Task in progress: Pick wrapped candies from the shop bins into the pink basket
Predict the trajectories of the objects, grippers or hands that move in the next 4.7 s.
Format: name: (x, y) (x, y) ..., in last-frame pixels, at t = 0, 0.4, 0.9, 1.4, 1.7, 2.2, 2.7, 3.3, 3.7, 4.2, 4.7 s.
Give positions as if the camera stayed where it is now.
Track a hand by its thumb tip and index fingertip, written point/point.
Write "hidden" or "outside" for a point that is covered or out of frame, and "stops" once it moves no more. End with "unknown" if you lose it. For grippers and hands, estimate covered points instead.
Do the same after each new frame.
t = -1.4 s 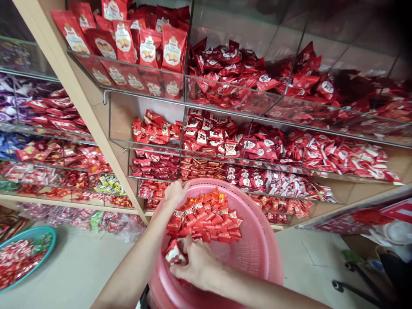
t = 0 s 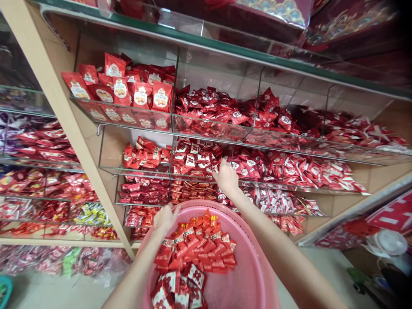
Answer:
pink plastic basket: (207, 273) (207, 273) (205, 274) (204, 274) (204, 274) (204, 274) (205, 275) (204, 278) (205, 281) stops
handful of red and white candy packets: (178, 290) (178, 290) (177, 291) (177, 291) (177, 290) (177, 290) (176, 292) (177, 296) (176, 298) stops
red and white candy packet: hidden (219, 173) (199, 209) (185, 222) (182, 223) (182, 220) (183, 222) (181, 223) (194, 253) (205, 288) hidden
left hand: (180, 206)/(173, 209) (180, 206)/(174, 209) (179, 208)/(174, 208) (184, 214)/(184, 216) (182, 215)/(183, 217) (181, 211)/(181, 214) (181, 211)/(181, 215) (184, 212)/(181, 217) (182, 205)/(183, 212) stops
right hand: (215, 172)/(221, 164) (218, 173)/(220, 170) (200, 212)/(203, 213) (185, 226)/(189, 225) (178, 225)/(185, 227) (181, 220)/(190, 227) (181, 218)/(185, 225) (180, 219)/(187, 225) (191, 247)/(199, 252) (200, 278)/(207, 285) unknown

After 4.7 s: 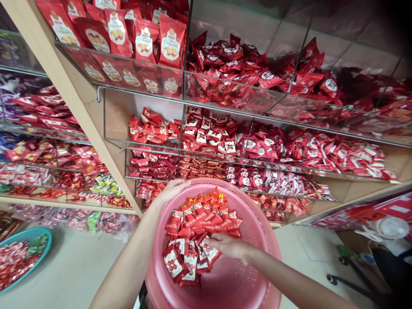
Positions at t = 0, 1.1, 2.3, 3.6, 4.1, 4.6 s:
pink plastic basket: (212, 250) (213, 250) (210, 241) (214, 240) (214, 246) (212, 247)
handful of red and white candy packets: (183, 261) (184, 261) (184, 255) (183, 253) (186, 260) (185, 261)
red and white candy packet: hidden hidden (229, 147) (221, 152) (208, 198) (200, 246)

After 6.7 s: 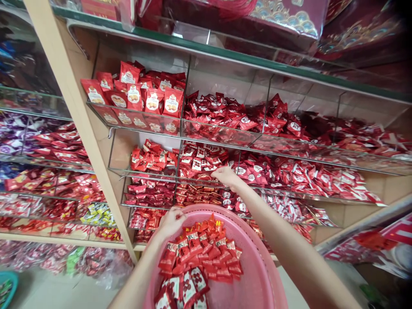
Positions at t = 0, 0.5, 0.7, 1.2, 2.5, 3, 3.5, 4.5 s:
pink plastic basket: (213, 277) (214, 280) (215, 281) (213, 282) (212, 287) (213, 289) (214, 285) (214, 278)
handful of red and white candy packets: (180, 293) (181, 297) (181, 298) (182, 299) (181, 308) outside (179, 305) (180, 297)
red and white candy packet: hidden (213, 177) (207, 208) (189, 218) (191, 264) (182, 295) hidden hidden
right hand: (213, 175)/(215, 180) (224, 174)/(225, 180) (211, 200)/(215, 204) (197, 229)/(190, 229) (192, 264)/(192, 245) (188, 302)/(183, 279) (189, 285)/(187, 267) (199, 172)/(202, 175)

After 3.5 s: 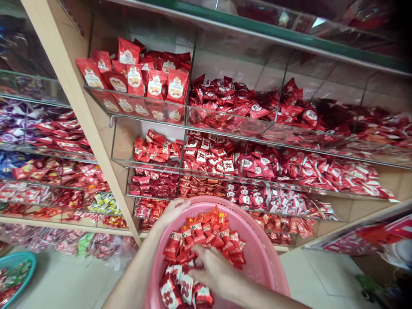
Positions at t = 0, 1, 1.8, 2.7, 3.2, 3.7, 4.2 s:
pink plastic basket: (217, 273) (218, 267) hidden (215, 267) (217, 262) (217, 261) (216, 266)
handful of red and white candy packets: (183, 290) (184, 282) hidden (184, 284) (183, 275) (184, 272) (183, 279)
red and white candy packet: hidden (209, 169) (200, 231) (201, 266) hidden hidden hidden
red and white candy packet: hidden hidden hidden hidden (190, 146) (195, 147) (208, 181)
right hand: (193, 272)/(191, 255) (203, 164)/(206, 167) (213, 238)/(216, 243) (198, 244)/(212, 252) (194, 149)/(199, 159) (201, 151)/(203, 156) (217, 192)/(218, 194)

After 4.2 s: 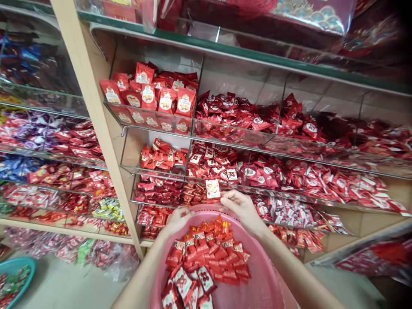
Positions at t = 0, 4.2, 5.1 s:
pink plastic basket: (220, 278) (221, 289) (221, 280)
handful of red and white candy packets: (186, 291) (187, 306) (186, 293)
red and white candy packet: (212, 189) (195, 266) hidden
right hand: (221, 200)/(222, 203) (195, 250)/(197, 249) (196, 175)/(199, 181)

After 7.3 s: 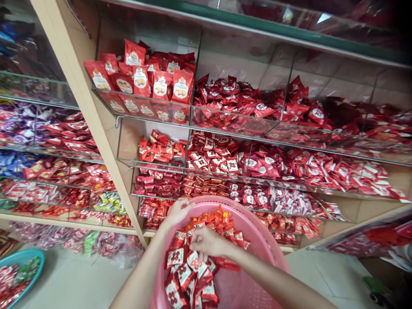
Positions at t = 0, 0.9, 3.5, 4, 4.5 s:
pink plastic basket: (221, 270) (222, 264) (209, 221) (214, 225) (215, 238)
handful of red and white candy packets: (189, 286) (187, 276) hidden hidden hidden
right hand: (191, 248)/(194, 248) (205, 165)/(193, 159) (229, 205)/(229, 201) (233, 209)/(233, 206) (230, 215)/(232, 210)

